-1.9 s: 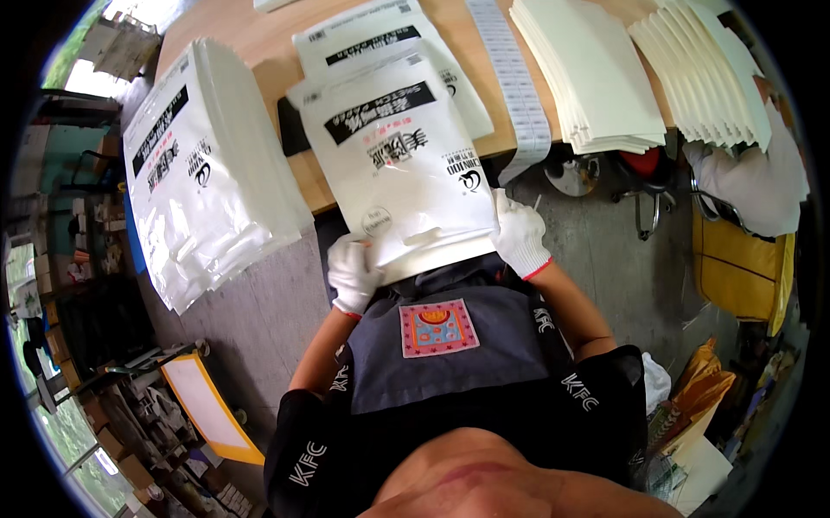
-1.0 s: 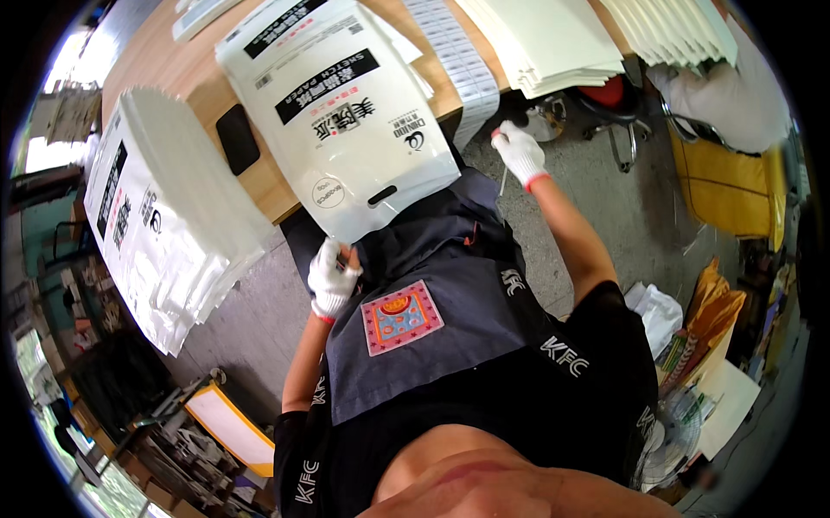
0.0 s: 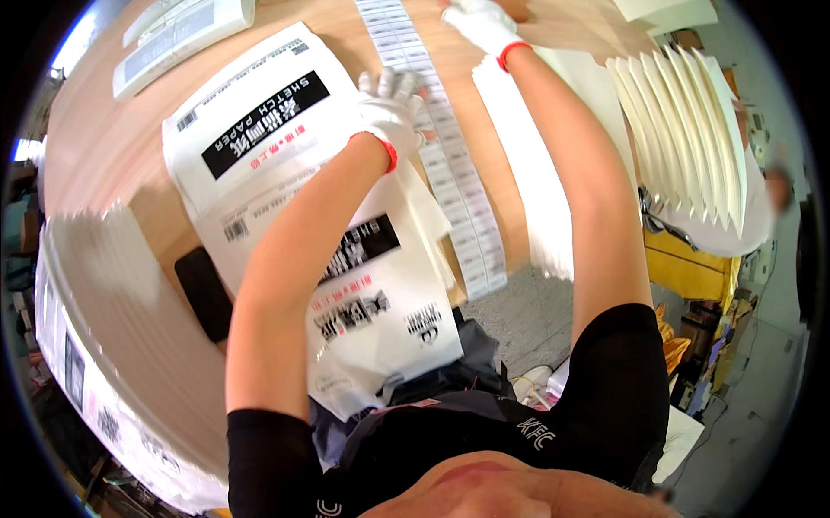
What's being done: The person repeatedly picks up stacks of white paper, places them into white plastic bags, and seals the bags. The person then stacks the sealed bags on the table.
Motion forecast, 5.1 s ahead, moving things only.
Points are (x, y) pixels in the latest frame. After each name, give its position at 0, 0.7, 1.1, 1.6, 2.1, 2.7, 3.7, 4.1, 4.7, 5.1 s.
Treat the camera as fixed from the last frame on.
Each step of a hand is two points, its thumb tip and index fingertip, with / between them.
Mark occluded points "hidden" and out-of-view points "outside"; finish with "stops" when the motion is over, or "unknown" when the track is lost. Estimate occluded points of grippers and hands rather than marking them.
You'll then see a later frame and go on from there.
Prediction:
white printed plastic sketch paper bag: (348, 291) (348, 291) (348, 291) (348, 291) (353, 274) (349, 302) (351, 330) (352, 332) (310, 378) (141, 480)
long strip of barcode labels: (444, 162) (456, 123) (448, 123) (476, 219) (458, 170) (479, 236) (468, 175) stops
left hand: (437, 139)/(428, 94) (440, 143)/(440, 92) (434, 143)/(436, 91) (428, 143)/(415, 105) (439, 328)/(435, 304) (470, 314)/(477, 310) (356, 396)/(353, 393) (360, 396)/(357, 393) (326, 479)/(313, 468) (137, 466)/(125, 454)
right hand: (451, 12)/(450, 10) outside outside (548, 187)/(525, 175) (468, 269)/(464, 255) (514, 336)/(522, 335) (264, 265)/(263, 258) (252, 250)/(254, 220) (408, 335)/(389, 318) (165, 427)/(190, 408)

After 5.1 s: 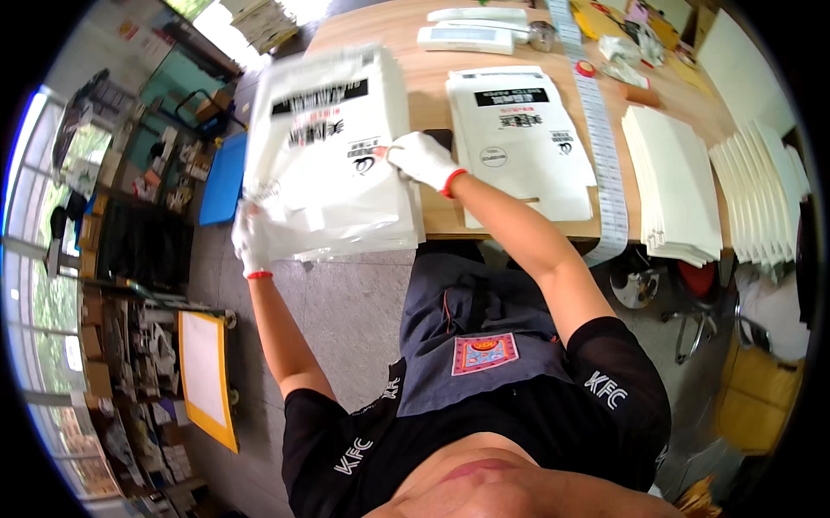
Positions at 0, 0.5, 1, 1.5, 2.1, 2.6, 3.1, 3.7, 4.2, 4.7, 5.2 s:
white printed plastic sketch paper bag: (521, 136) (521, 136) (521, 136) (521, 136) (519, 146) (525, 120) (522, 118) (534, 154) (508, 202) (510, 259) (513, 206)
stack of white paper sheets: (677, 181) (677, 181) (683, 187) (633, 238) (628, 232) (570, 211) (576, 235) (551, 199) (540, 300) hidden hidden
left hand: (255, 207)/(251, 201) (386, 279)/(388, 272) (611, 203)/(618, 212) (608, 247)/(604, 218) (521, 178)/(521, 172) (536, 107)/(543, 93) (564, 146)/(575, 133) (594, 238)/(593, 239) (524, 273)/(537, 264) (447, 337)/(440, 334) (448, 291)/(451, 285)
right hand: (381, 148)/(398, 166) (624, 226)/(633, 220) (667, 234)/(674, 233) (649, 270)/(649, 253) (626, 263)/(633, 246) (582, 223)/(591, 216) (583, 250)/(596, 241) (543, 206)/(553, 197) (574, 243)/(582, 225) (566, 337)/(571, 307) (580, 298)/(579, 266)

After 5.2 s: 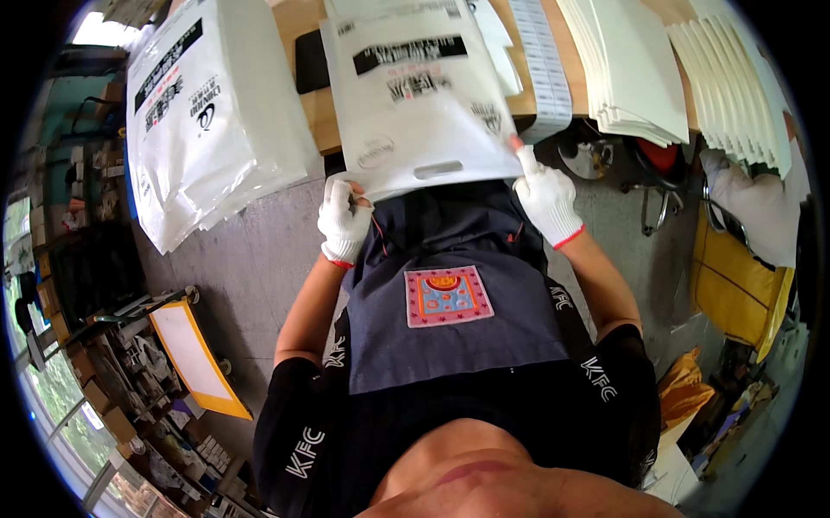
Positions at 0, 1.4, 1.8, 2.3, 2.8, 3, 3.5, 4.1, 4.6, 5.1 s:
white printed plastic sketch paper bag: (418, 93) (419, 88) (417, 94) (420, 119) (416, 116) (412, 112) (161, 107) (179, 98) stops
stack of white paper sheets: (633, 62) (633, 62) (633, 62) (633, 62) (633, 62) (633, 62) (633, 62) (633, 62) (627, 58) (554, 104)
long strip of barcode labels: (545, 65) (529, 74) (525, 26) stops
left hand: (361, 208)/(362, 201) (498, 171)/(495, 153) (389, 180)/(385, 179) (404, 216)/(400, 226) (393, 203)/(398, 202) (372, 186)/(376, 194) (121, 231)/(117, 209) (312, 211)/(314, 200) (563, 89)/(566, 96) (530, 100)/(533, 93)
right hand: (521, 188)/(513, 152) (580, 168)/(584, 165) (434, 76)/(429, 76) (343, 54)/(354, 51) (407, 48)/(411, 46) (499, 136)/(522, 137) (272, 83)/(282, 96) (563, 87)/(575, 82) (619, 98)/(631, 102) (606, 141)/(597, 124)

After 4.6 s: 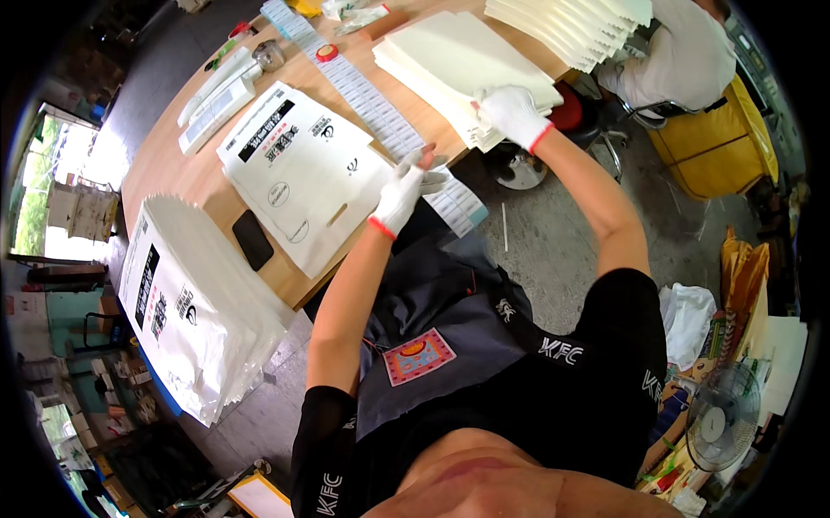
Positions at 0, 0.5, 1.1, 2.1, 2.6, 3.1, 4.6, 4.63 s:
white printed plastic sketch paper bag: (302, 162) (302, 162) (297, 165) (276, 158) (314, 167) (341, 233) (347, 223) (347, 223)
stack of white paper sheets: (467, 71) (440, 159) (451, 165) (408, 202) (376, 185) (415, 298) hidden hidden
long strip of barcode labels: (376, 110) (376, 110) (376, 110) (376, 110) (376, 110) (376, 110) (406, 142) (401, 141)
left hand: (421, 152)/(433, 151) (405, 180)/(408, 170) (330, 192)/(319, 184) (314, 167)/(317, 150) (404, 191)/(408, 178) (364, 327)/(356, 319) (448, 213)/(452, 214) (450, 213)/(454, 214)
right hand: (473, 115)/(486, 108) (486, 159)/(474, 151) (478, 172)/(467, 164) (403, 196)/(410, 189) (366, 221)/(360, 207) (446, 241)/(451, 230) (476, 212)/(476, 197) (476, 217)/(477, 205)

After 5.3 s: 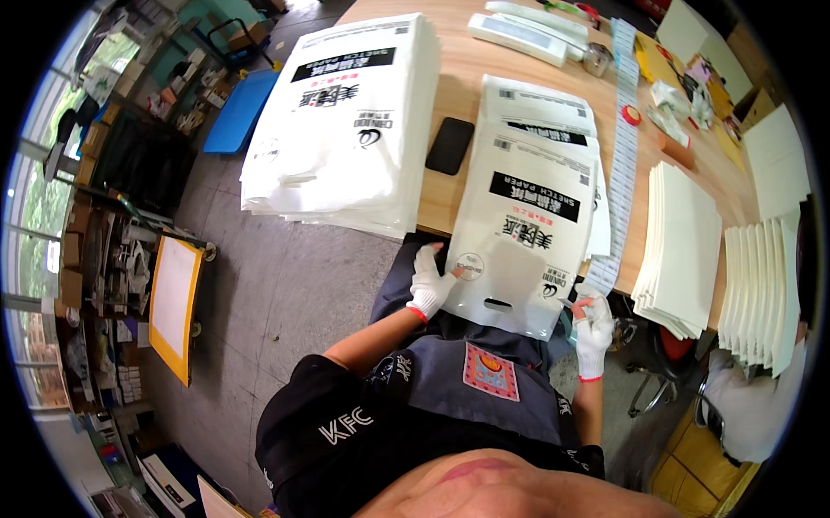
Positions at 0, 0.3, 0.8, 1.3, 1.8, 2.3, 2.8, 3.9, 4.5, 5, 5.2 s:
white printed plastic sketch paper bag: (523, 233) (519, 239) (508, 247) (507, 243) (508, 206) (327, 122) (334, 111) stops
left hand: (459, 269)/(445, 251) (454, 296)/(455, 293) (447, 314)/(442, 316) (453, 300)/(454, 293) (448, 256)/(451, 244) (254, 164)/(241, 158) (585, 445)/(562, 440) (617, 496)/(625, 498) (370, 350)/(399, 338) (360, 387)/(359, 379) (364, 401)/(364, 394)
right hand: (572, 311)/(577, 307) (513, 248)/(512, 243) (500, 165)/(497, 165) (502, 157)/(507, 146) (549, 283)/(539, 271) (402, 121)/(414, 144) (496, 212)/(502, 225) (504, 269)/(501, 278) (564, 397)/(541, 377) (553, 410)/(554, 403) (548, 410)/(548, 404)

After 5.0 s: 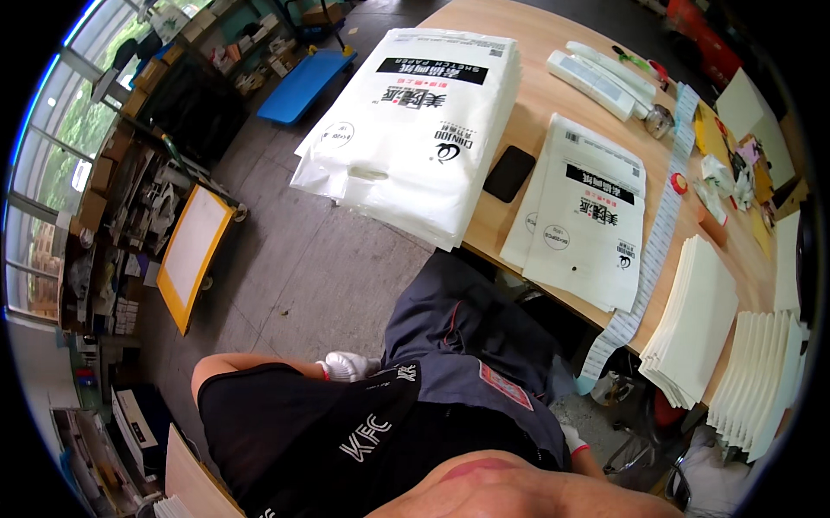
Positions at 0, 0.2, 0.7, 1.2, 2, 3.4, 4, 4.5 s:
stack of white paper sheets: (694, 321) (694, 321) (694, 321) (694, 321) (694, 321) (691, 324) (633, 358) (646, 354)
left hand: (366, 380)/(366, 372) (366, 394)/(367, 388) (353, 367)/(356, 365) (410, 372)/(447, 346) (386, 409)/(434, 423) (494, 369)/(503, 366) (611, 336)/(618, 327) (588, 398)/(618, 357)
right hand: (540, 446)/(542, 440) (534, 446)/(536, 440) (525, 449)/(524, 442) (569, 410)/(575, 406) (600, 433)/(608, 429) (656, 364)/(664, 352) (597, 392)/(610, 386) (614, 356)/(626, 359)

